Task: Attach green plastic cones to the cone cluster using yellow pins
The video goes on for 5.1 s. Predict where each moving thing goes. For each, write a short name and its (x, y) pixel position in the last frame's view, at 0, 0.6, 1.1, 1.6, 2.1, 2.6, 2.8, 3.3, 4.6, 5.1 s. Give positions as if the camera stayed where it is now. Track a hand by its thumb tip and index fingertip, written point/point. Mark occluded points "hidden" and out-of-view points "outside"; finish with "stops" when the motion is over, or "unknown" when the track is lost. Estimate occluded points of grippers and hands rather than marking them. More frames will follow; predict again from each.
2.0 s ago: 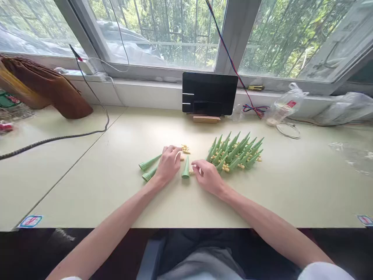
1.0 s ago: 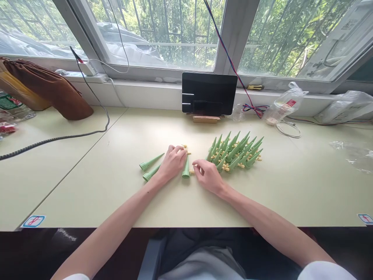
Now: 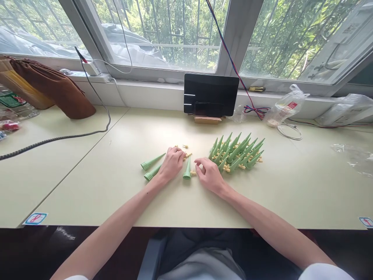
green plastic cone: (188, 170) (188, 170) (188, 170) (188, 170) (188, 170) (188, 170) (188, 167) (190, 161) (186, 153) (187, 154)
left hand: (185, 154)/(186, 160) (188, 155)/(191, 156) (194, 162)/(196, 159) (194, 166)/(199, 161) (189, 156)/(178, 167) (196, 169)/(192, 168) (197, 170)/(191, 170) (196, 171)/(194, 164) (191, 161)/(194, 152) (191, 161)/(194, 146)

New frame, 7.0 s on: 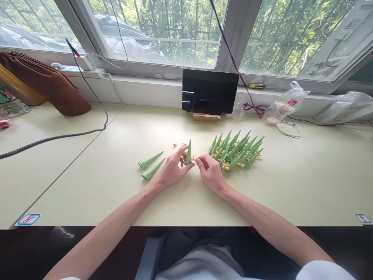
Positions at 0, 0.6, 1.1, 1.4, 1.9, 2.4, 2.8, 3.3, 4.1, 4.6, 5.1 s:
left hand: (193, 164)/(192, 146) (194, 166)/(194, 148) (194, 163)/(193, 148) (194, 166)/(193, 148) (194, 163)/(192, 148) (194, 166)/(194, 149) (194, 163)/(192, 149) (194, 166)/(194, 154) (193, 160)/(195, 158) stops
right hand: (198, 160)/(196, 164) (199, 158)/(201, 170) (196, 161)/(196, 163) (196, 160)/(201, 170) (195, 162)/(196, 161) (198, 159)/(201, 170) (196, 162)/(196, 161) (198, 160)/(201, 169) (196, 162)/(195, 162) (196, 162)/(197, 169) (196, 161)/(196, 165)

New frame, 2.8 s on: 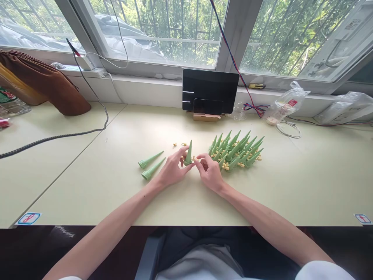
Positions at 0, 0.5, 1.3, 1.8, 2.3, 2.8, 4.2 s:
left hand: (194, 163)/(192, 149) (194, 166)/(194, 154) (193, 160)/(195, 158) (194, 163)/(196, 160) stops
right hand: (196, 162)/(196, 161) (198, 160)/(201, 169) (196, 162)/(195, 162) (196, 161)/(197, 169) (196, 161)/(196, 165) (196, 162)/(197, 168) (197, 162)/(198, 169)

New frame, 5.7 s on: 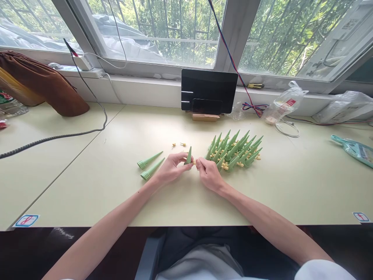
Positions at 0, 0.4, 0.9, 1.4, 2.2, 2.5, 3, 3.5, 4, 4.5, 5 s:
green plastic cone: (189, 157) (189, 158) (185, 154) (199, 160) (211, 160) (210, 161) (206, 156) stops
green plastic cone: (150, 171) (150, 171) (150, 171) (150, 171) (150, 171) (150, 171) (154, 169) (157, 167) (175, 152) (177, 157) (173, 153)
small yellow pin: (195, 163) (195, 163) (192, 160) (205, 164) hidden hidden hidden hidden hidden hidden hidden
left hand: (194, 165)/(196, 164) (194, 164)/(195, 164) (191, 160)/(192, 159) (202, 166)/(199, 167) (213, 165)/(208, 163) (210, 167)/(208, 163) (161, 159)/(161, 160) (154, 168)/(158, 168) (179, 149)/(176, 149) (182, 156)/(179, 156) (176, 152)/(175, 151)
right hand: (197, 160)/(201, 171) (197, 160)/(201, 170) (194, 163)/(202, 173) (180, 184)/(189, 192) (185, 181)/(194, 190) (185, 182)/(194, 192) (189, 172)/(201, 179) (191, 168)/(192, 174) (191, 169)/(190, 171) (191, 170)/(187, 168) (183, 164)/(176, 158)

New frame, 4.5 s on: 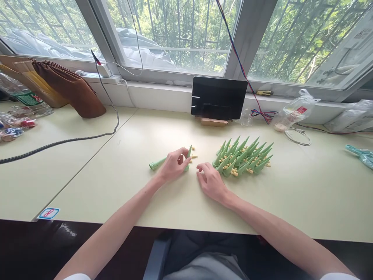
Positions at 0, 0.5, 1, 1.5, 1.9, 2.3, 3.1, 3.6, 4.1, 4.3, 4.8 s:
yellow cylindrical peg: (189, 164) (189, 167) (188, 170) (193, 171) (195, 169) hidden hidden hidden hidden hidden hidden
left hand: (191, 158)/(189, 158) (186, 155)/(185, 154) (185, 155)/(183, 154) (188, 162)/(186, 162) (190, 163)/(188, 165) (185, 150)/(187, 150) (208, 116)/(209, 108) (209, 118)/(209, 113) (219, 125)/(219, 116) (213, 121)/(209, 113) (219, 127)/(218, 122)
right hand: (200, 173)/(196, 170) (192, 167)/(185, 160) (193, 171)/(190, 173) (195, 171)/(193, 176) (197, 168)/(193, 172) (196, 169)/(192, 160) stops

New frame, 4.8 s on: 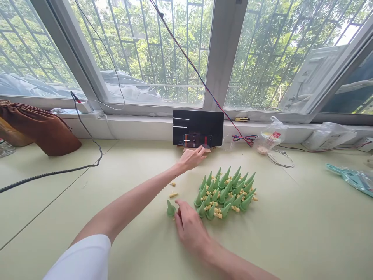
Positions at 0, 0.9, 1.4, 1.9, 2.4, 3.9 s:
green plastic cone: (171, 208) (171, 208) (173, 206) (166, 195) (171, 197) (175, 206)
yellow cylindrical peg: hidden (176, 215) (179, 211) (182, 206) (179, 207) (181, 212)
left hand: (205, 157)/(205, 150) (161, 184)/(175, 192) (177, 212)/(177, 208) (172, 198)/(173, 199) (175, 204)/(182, 200) (176, 212)/(183, 211)
right hand: (179, 215)/(173, 203) (182, 211)/(174, 205) (185, 209)/(177, 210) (186, 209)/(179, 203) (187, 210)/(181, 206) (186, 211)/(184, 215)

